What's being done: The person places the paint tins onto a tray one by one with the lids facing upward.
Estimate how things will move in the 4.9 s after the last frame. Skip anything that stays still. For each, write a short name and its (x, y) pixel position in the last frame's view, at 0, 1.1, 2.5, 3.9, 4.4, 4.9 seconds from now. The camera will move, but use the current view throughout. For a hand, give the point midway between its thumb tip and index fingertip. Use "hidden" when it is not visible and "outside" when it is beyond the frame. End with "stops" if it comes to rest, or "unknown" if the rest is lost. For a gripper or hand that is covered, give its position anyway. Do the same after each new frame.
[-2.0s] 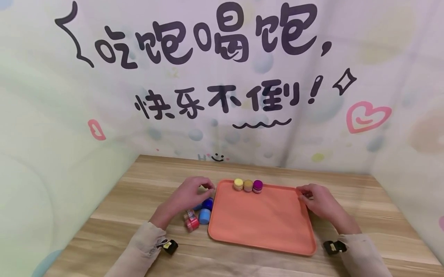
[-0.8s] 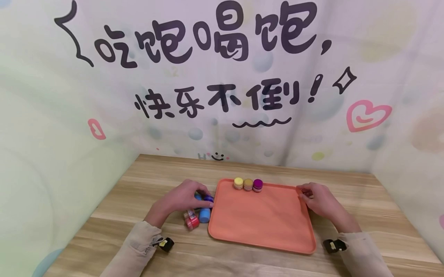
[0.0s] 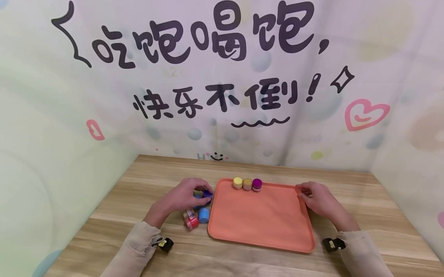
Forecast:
dark blue paint tin: (207, 195) (211, 191) (233, 188) (260, 183) (264, 179) (267, 179)
left hand: (212, 197) (216, 193) (233, 188) (263, 184) (267, 180) (271, 180)

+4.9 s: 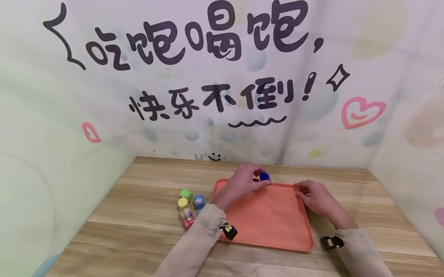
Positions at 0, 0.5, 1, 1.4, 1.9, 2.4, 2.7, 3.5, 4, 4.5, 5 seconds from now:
left hand: (268, 179) (268, 182) (267, 184) (267, 184) (267, 185) (267, 185) (266, 181) (253, 171) (243, 173) (235, 175) (227, 177)

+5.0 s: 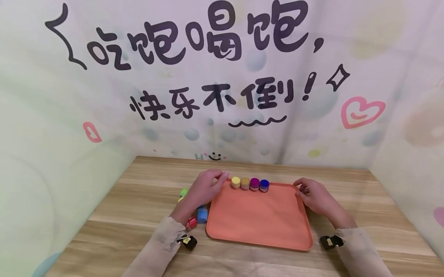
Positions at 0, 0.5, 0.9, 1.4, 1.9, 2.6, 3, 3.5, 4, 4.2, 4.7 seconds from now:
light blue paint tin: (199, 201) (199, 201) (199, 201) (199, 201) (199, 201) (199, 201) (202, 200) (204, 200) (204, 199) (204, 199) (206, 194)
left hand: (228, 177) (221, 175) (214, 173) (206, 172) (201, 184) (203, 197) (206, 200) (208, 201) (208, 200) (208, 199) (209, 195)

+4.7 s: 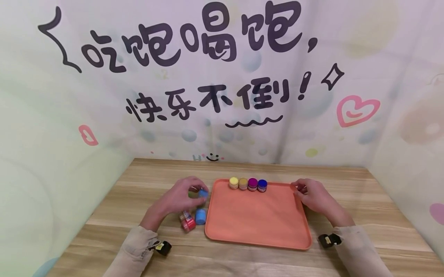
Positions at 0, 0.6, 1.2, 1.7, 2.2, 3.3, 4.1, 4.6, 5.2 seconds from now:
light blue paint tin: (203, 195) (204, 188) (210, 187) (219, 188) (229, 186) (246, 182) (259, 179) (265, 177) (270, 178)
left hand: (207, 196) (208, 188) (214, 188) (222, 188) (231, 187) (249, 182) (262, 180) (267, 178) (273, 180)

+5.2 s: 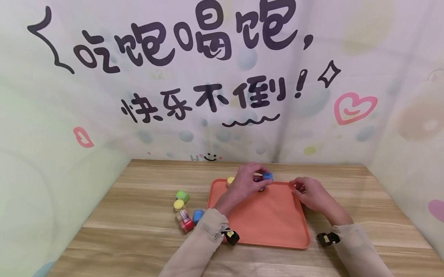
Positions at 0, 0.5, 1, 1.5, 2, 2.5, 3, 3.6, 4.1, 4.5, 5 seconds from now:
left hand: (270, 180) (274, 181) (273, 184) (274, 185) (273, 185) (273, 185) (273, 185) (269, 177) (258, 174) (253, 174) (246, 176)

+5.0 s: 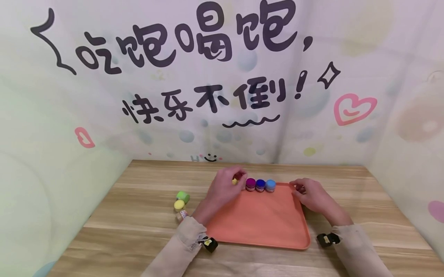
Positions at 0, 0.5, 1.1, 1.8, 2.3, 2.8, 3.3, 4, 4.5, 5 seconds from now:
light green paint tin: (183, 197) (183, 197) (183, 197) hidden hidden hidden (182, 195) (188, 194) (199, 191) (208, 189)
left hand: (246, 176) (236, 179) (226, 182) (209, 185) (199, 185) (193, 185) (191, 194) (195, 194) (203, 189) (212, 188)

